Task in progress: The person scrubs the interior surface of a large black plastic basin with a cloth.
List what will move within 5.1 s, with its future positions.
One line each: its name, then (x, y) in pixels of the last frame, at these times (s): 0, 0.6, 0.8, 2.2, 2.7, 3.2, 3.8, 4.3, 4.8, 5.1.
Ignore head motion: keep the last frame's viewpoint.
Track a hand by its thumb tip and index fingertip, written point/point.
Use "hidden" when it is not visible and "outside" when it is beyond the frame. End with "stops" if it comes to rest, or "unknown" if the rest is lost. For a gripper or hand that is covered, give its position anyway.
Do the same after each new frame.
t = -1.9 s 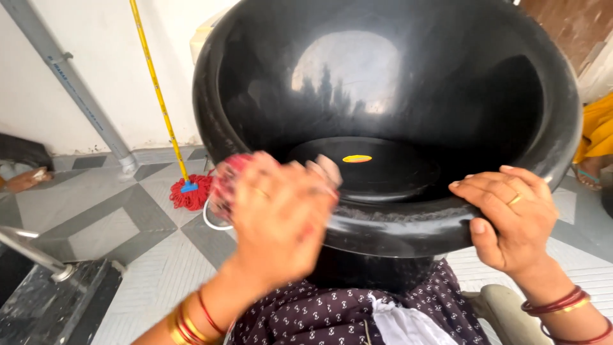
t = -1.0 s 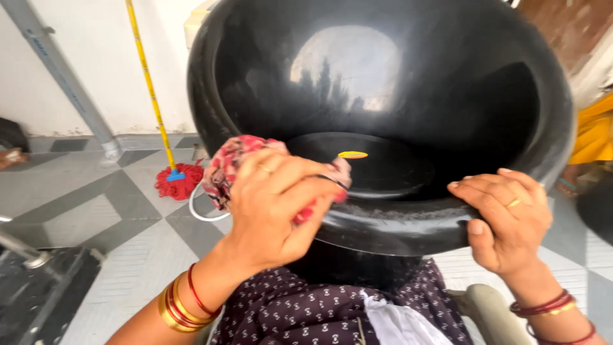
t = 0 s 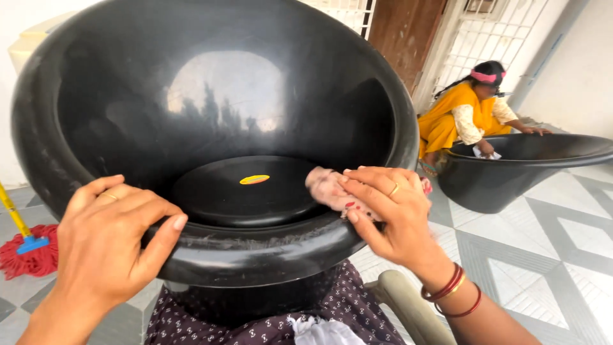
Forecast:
pink patterned cloth: (350, 192) (409, 235) (427, 204) (394, 82) (395, 175) (262, 229) (359, 160) (204, 75) (204, 184) (320, 164)
large black plastic basin: (225, 144) (225, 143) (223, 143) (224, 140) (226, 139) (213, 142) (200, 149) (218, 150) (204, 147) (200, 144)
left hand: (187, 218)/(174, 219) (171, 215)/(169, 217) (167, 217)/(167, 218) (173, 217)/(172, 216) (161, 215)/(165, 215) (165, 218)/(163, 218) (152, 216)/(150, 218) (174, 220)/(167, 221) (162, 221)/(160, 221) (168, 219)/(163, 219)
right hand: (352, 211)/(350, 183) (429, 194)/(422, 197) (462, 155)/(456, 147) (395, 87)/(401, 66) (401, 192)/(403, 166) (286, 260)/(262, 229) (371, 172)/(369, 147) (185, 43)/outside (208, 196)/(181, 185) (294, 167)/(294, 162)

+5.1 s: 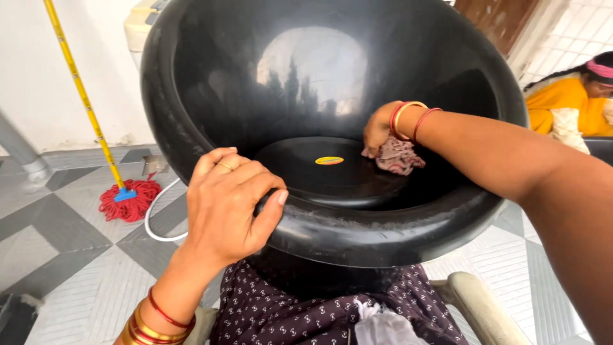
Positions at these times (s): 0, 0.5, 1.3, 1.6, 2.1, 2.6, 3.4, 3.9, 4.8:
pink patterned cloth: (396, 156) (283, 162) (321, 145) (269, 154) (410, 168) (419, 206) (333, 211) (431, 177) (213, 171)
large black plastic basin: (333, 125) (329, 127) (327, 125) (328, 125) (320, 127) (325, 126) (328, 121) (347, 124) (345, 125)
left hand: (283, 191)/(276, 191) (274, 194)/(271, 191) (278, 202)/(274, 194) (278, 202)/(274, 194) (274, 195)/(271, 193) (272, 184)/(270, 187) (266, 181)/(269, 181) (287, 214)/(269, 149) (225, 123)/(203, 78)
right hand: (368, 156)/(366, 151) (288, 176)/(263, 170) (301, 151)/(298, 147) (273, 165)/(250, 152) (396, 176)/(377, 162) (433, 236)/(416, 200) (347, 246)/(347, 202) (425, 207)/(437, 160) (479, 192)/(454, 179)

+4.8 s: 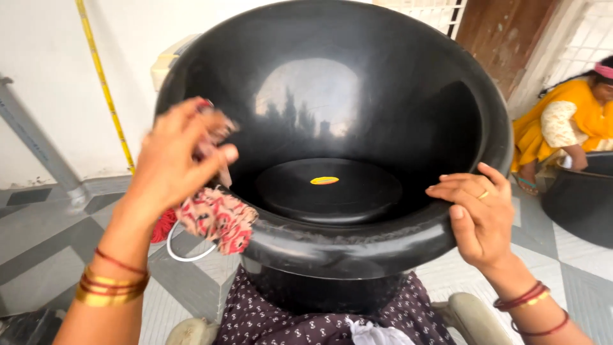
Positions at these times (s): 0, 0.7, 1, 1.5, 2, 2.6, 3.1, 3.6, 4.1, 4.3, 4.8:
pink patterned cloth: (213, 187) (192, 96) (191, 96) (228, 164) (289, 186) (229, 146) (374, 136) (305, 160) (410, 188) (512, 103) (498, 73)
large black plastic basin: (330, 144) (333, 144) (331, 141) (330, 141) (322, 141) (319, 142) (311, 141) (322, 146) (336, 143) (326, 128) (306, 120)
left hand: (223, 145)/(205, 110) (182, 94)/(192, 86) (176, 92)/(189, 82) (213, 181)/(230, 164) (278, 205)/(298, 192) (217, 153)/(233, 139) (348, 148)/(384, 122) (283, 187)/(320, 169) (355, 292)/(414, 255) (290, 259)/(321, 201) (198, 205)/(210, 193)
right hand: (452, 202)/(433, 191) (451, 198)/(431, 189) (450, 190)/(431, 186) (454, 203)/(434, 192) (446, 203)/(427, 194) (437, 203)/(419, 192) (436, 204)/(420, 192) (419, 218)/(413, 191) (410, 216)/(434, 168) (504, 115)/(545, 66) (486, 38)/(484, 11)

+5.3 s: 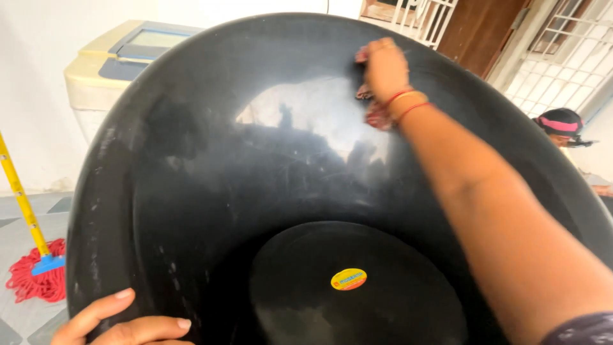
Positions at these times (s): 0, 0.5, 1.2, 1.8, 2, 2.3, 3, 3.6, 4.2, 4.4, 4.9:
pink patterned cloth: (372, 88) (363, 109) (283, 80) (331, 136) (397, 201) (365, 317) outside (309, 261) (279, 259) (334, 316) (297, 280)
large black plastic basin: (330, 220) (330, 224) (323, 225) (323, 243) (332, 249) (318, 245) (406, 284) (400, 288) (374, 294) (349, 297) (318, 289)
left hand: (163, 340)/(187, 329) outside/(189, 343) outside outside outside outside/(205, 306) outside/(357, 311) (329, 269)/(315, 222) (292, 268)/(276, 250) (375, 317)/(378, 292) (311, 278)/(326, 258)
right hand: (371, 65)/(368, 56) (364, 99)/(355, 85) (265, 74)/(263, 55) (326, 143)/(321, 130) (381, 197)/(363, 196) (364, 317)/(313, 293) outside outside outside outside outside

